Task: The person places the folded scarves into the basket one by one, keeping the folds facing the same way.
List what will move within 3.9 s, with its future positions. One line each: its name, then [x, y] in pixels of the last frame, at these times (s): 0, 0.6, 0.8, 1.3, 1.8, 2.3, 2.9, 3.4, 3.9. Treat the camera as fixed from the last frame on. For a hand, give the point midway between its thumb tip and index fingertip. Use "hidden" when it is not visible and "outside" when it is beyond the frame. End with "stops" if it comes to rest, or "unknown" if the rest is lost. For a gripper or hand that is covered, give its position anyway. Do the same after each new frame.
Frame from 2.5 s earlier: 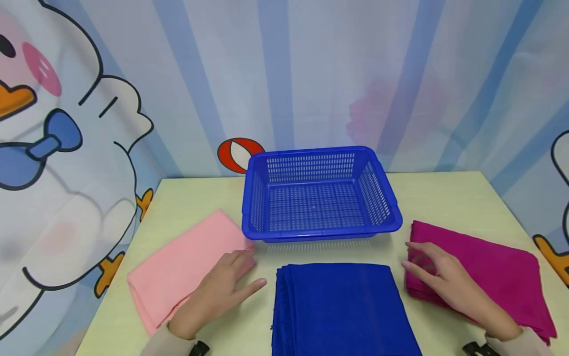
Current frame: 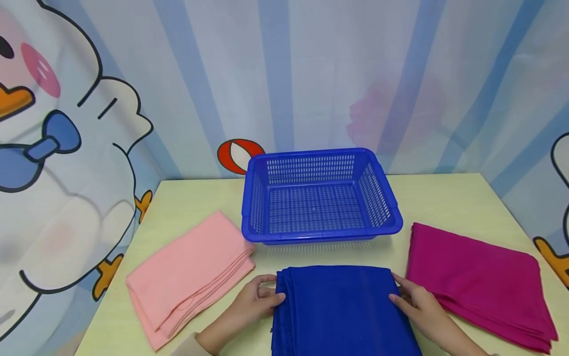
left hand: [280, 278] [287, 284] [288, 286] [290, 284] stops

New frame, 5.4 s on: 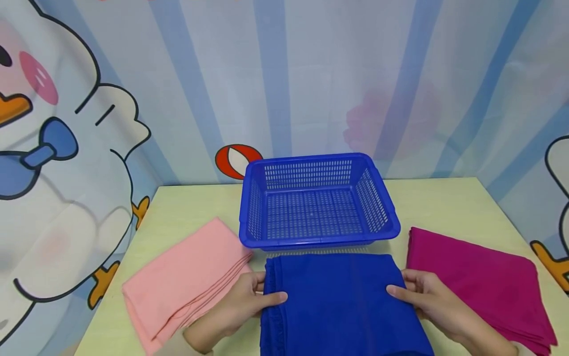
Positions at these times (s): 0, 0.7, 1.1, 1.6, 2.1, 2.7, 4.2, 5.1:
folded blue scarf: [340, 307] [342, 301] [341, 297] [340, 290] [338, 284] [335, 276] [334, 264] [333, 260]
left hand: [287, 279] [286, 273] [285, 269] [283, 262] [281, 255] [277, 249] [277, 236] [276, 234]
right hand: [376, 277] [378, 270] [378, 266] [377, 263] [376, 255] [373, 247] [373, 234] [370, 233]

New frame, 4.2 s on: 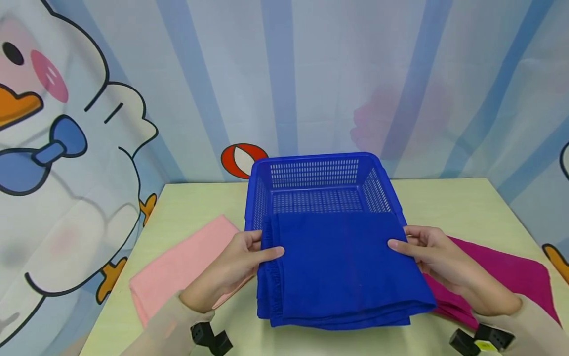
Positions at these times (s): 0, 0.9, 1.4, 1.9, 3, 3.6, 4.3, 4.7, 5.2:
folded blue scarf: [340, 264] [338, 261] [338, 259] [338, 255] [336, 246] [333, 238] [333, 234] [334, 233] [334, 229]
left hand: [282, 235] [281, 233] [281, 232] [281, 229] [282, 222] [279, 217] [279, 212] [280, 210] [281, 208]
right hand: [379, 235] [377, 234] [379, 232] [378, 229] [374, 221] [371, 215] [370, 211] [369, 209] [370, 205]

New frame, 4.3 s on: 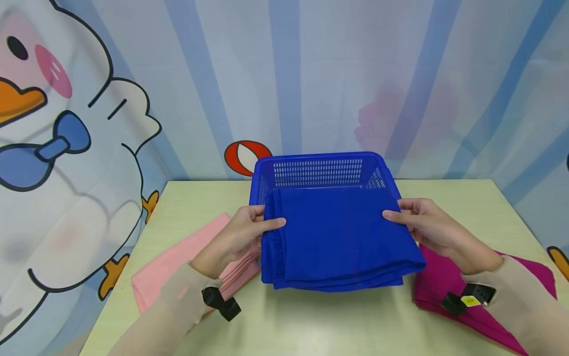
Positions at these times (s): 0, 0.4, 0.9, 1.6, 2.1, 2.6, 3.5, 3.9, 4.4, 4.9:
folded blue scarf: [337, 234] [338, 233] [337, 229] [337, 224] [337, 220] [336, 217] [335, 207] [335, 205] [331, 199] [329, 194]
left hand: [283, 211] [283, 209] [285, 207] [285, 203] [285, 199] [285, 196] [287, 190] [287, 188] [283, 181] [278, 174]
right hand: [375, 212] [374, 209] [375, 205] [375, 202] [374, 199] [372, 192] [374, 189] [375, 186] [369, 179] [370, 175]

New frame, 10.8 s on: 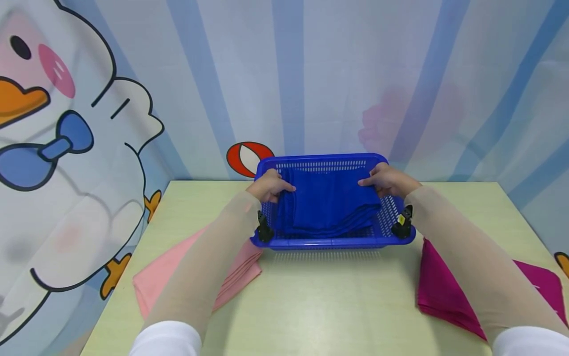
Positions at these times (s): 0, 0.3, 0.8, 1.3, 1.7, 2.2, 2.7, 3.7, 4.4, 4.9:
left hand: [286, 181] [287, 186] [287, 186] [289, 190] [288, 191] [287, 191] [291, 188] [299, 184] [308, 185] [316, 187]
right hand: [361, 179] [357, 180] [355, 185] [355, 182] [354, 184] [353, 187] [356, 184] [357, 187] [363, 180] [369, 179]

